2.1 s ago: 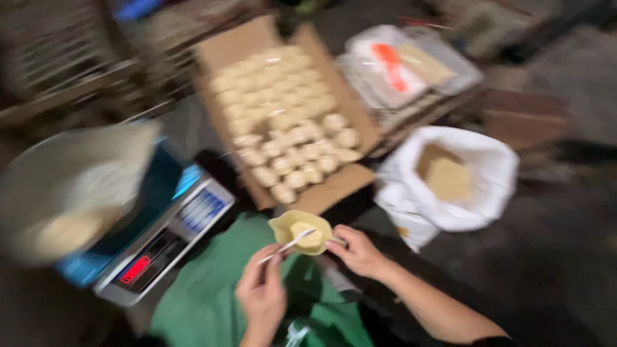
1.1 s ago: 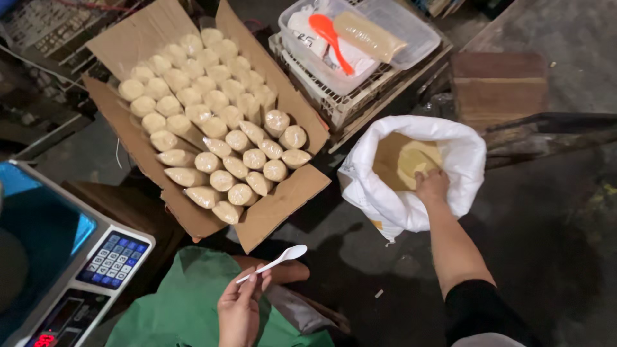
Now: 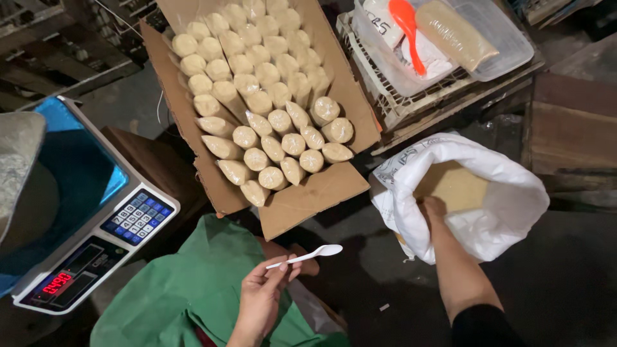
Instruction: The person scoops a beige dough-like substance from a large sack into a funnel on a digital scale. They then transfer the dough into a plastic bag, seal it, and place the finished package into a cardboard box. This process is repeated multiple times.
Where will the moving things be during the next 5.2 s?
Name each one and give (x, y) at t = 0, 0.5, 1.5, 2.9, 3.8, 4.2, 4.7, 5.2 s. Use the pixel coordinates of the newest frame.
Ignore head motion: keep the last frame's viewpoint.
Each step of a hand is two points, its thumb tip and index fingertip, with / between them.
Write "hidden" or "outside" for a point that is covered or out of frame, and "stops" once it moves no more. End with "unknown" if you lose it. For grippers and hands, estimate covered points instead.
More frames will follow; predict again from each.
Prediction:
yellow plastic scoop: (448, 192) (427, 190) (444, 196) (204, 333) outside outside outside outside
white plastic spoon: (306, 256) (301, 256) (301, 263) (201, 342) outside outside outside (68, 324)
left hand: (281, 265)/(288, 259) (278, 264)/(284, 258) (279, 271)/(284, 263) outside outside outside outside outside
right hand: (415, 194)/(420, 195) (433, 194)/(434, 194) (459, 209)/(450, 204) (233, 325)/(240, 330) outside outside outside/(82, 339) (63, 325)/(72, 319)

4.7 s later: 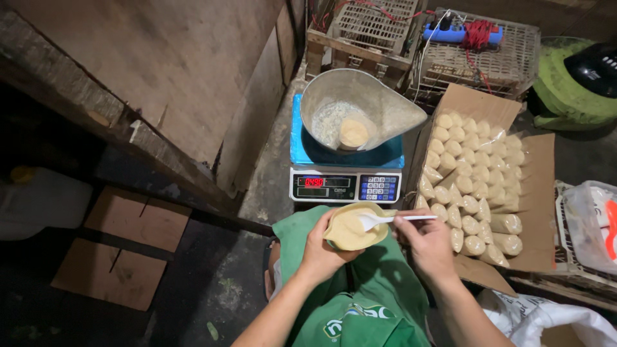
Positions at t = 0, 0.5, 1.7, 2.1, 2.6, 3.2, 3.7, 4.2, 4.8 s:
yellow plastic scoop: (356, 227) (355, 208) (358, 171) (360, 174) (355, 186) (352, 237) (352, 240) (353, 242) (357, 243)
white plastic spoon: (395, 219) (389, 203) (399, 124) (392, 130) (413, 149) (390, 230) (391, 234) (394, 234) (382, 244)
left hand: (364, 248)/(346, 210) (364, 231)/(345, 194) (365, 193)/(348, 157) (366, 197)/(349, 160) (365, 209)/(346, 172) (360, 261)/(344, 223) (361, 264)/(345, 226) (362, 265)/(346, 227) (365, 268)/(351, 227)
right hand: (399, 219)/(397, 217) (393, 202)/(389, 202) (407, 123)/(407, 123) (393, 133)/(397, 127) (416, 153)/(419, 148) (397, 236)/(395, 228) (397, 239)/(396, 231) (400, 240)/(398, 231) (381, 251)/(379, 243)

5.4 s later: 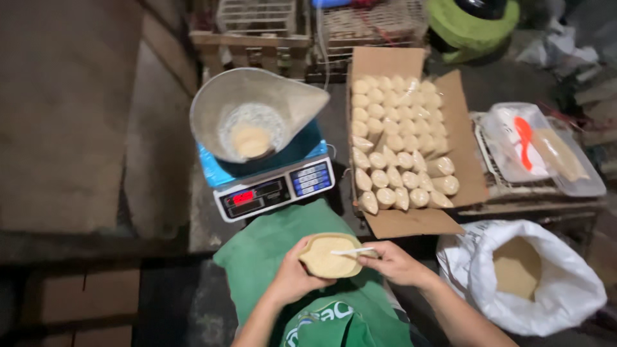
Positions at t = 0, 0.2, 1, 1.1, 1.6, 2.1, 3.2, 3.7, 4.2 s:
yellow plastic scoop: (331, 255) (366, 209) (382, 188) (381, 188) (388, 191) stops
white plastic spoon: (352, 252) (387, 212) (387, 194) (388, 194) (396, 197) stops
clear plastic bag of beige filling: (251, 142) (251, 142) (251, 142) (251, 142) (251, 142) (251, 142) (246, 156) (217, 299) (220, 319)
left hand: (335, 282)/(327, 240) (327, 241)/(312, 217) (319, 248)/(309, 228) (319, 249)/(310, 229) (308, 235)/(305, 223) (268, 216)/(296, 197) (227, 142)/(215, 147) (197, 283)/(185, 286) (217, 317)/(205, 321)
right hand: (359, 260)/(356, 261) (389, 228)/(378, 228) (385, 201)/(378, 208) (383, 201)/(378, 208) (386, 225)/(397, 215) (310, 232)/(311, 204) (260, 129)/(269, 119) (231, 262)/(242, 247) (241, 298)/(247, 287)

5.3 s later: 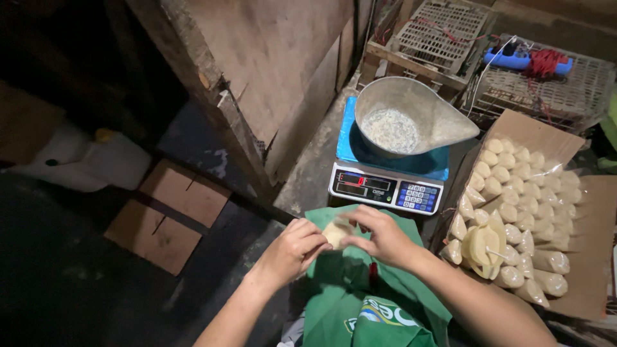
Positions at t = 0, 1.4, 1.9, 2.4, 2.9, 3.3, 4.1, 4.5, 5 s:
clear plastic bag of beige filling: (335, 235) (337, 247) (334, 246) (342, 245) (369, 227) (359, 258) (356, 274) (348, 256) (348, 264)
left hand: (328, 251)/(325, 245) (334, 246)/(343, 240) (342, 243)/(343, 231) (358, 263)/(340, 231) (306, 229)/(287, 220) (363, 272)/(373, 249) (366, 292)/(373, 262) (358, 265)/(348, 236) (344, 260)/(347, 254)
right hand: (344, 242)/(343, 225) (342, 247)/(324, 232) (336, 248)/(329, 244) (357, 224)/(346, 227) (416, 190)/(400, 192) (388, 213)/(376, 221) (363, 268)/(357, 265) (352, 253)/(348, 247) (349, 250)/(360, 247)

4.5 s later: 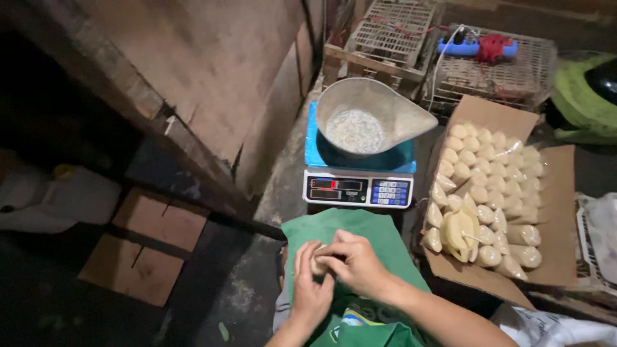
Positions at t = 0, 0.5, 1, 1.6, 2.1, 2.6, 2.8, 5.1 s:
clear plastic bag of beige filling: (319, 262) (321, 270) (331, 255) (317, 240) (310, 253) (312, 267) (317, 267) hidden
left hand: (332, 269)/(318, 242) (317, 267)/(319, 260) (307, 234)/(314, 228) (255, 218)/(262, 217) (266, 235)/(270, 231) (310, 262)/(311, 262) (315, 261)/(315, 261) unknown
right hand: (323, 258)/(318, 253) (322, 255)/(332, 250) (333, 278)/(323, 242) (356, 252)/(335, 229) (337, 241)/(324, 257) (351, 282)/(348, 261) (349, 287)/(352, 272) (323, 271)/(325, 262)

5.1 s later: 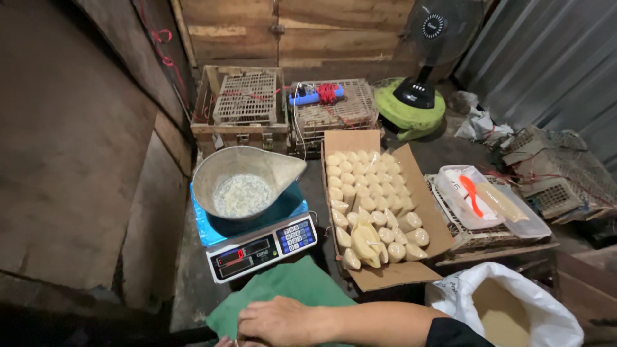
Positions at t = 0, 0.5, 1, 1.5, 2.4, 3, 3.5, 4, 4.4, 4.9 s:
red lighter: hidden hidden (313, 307) (288, 302) (283, 315) (281, 317) (276, 318) (277, 318) (273, 319) (278, 316)
right hand: outside/(249, 337) (283, 304)/(276, 303) (308, 314)/(306, 306) (291, 308)/(278, 297) (275, 304)/(275, 308) stops

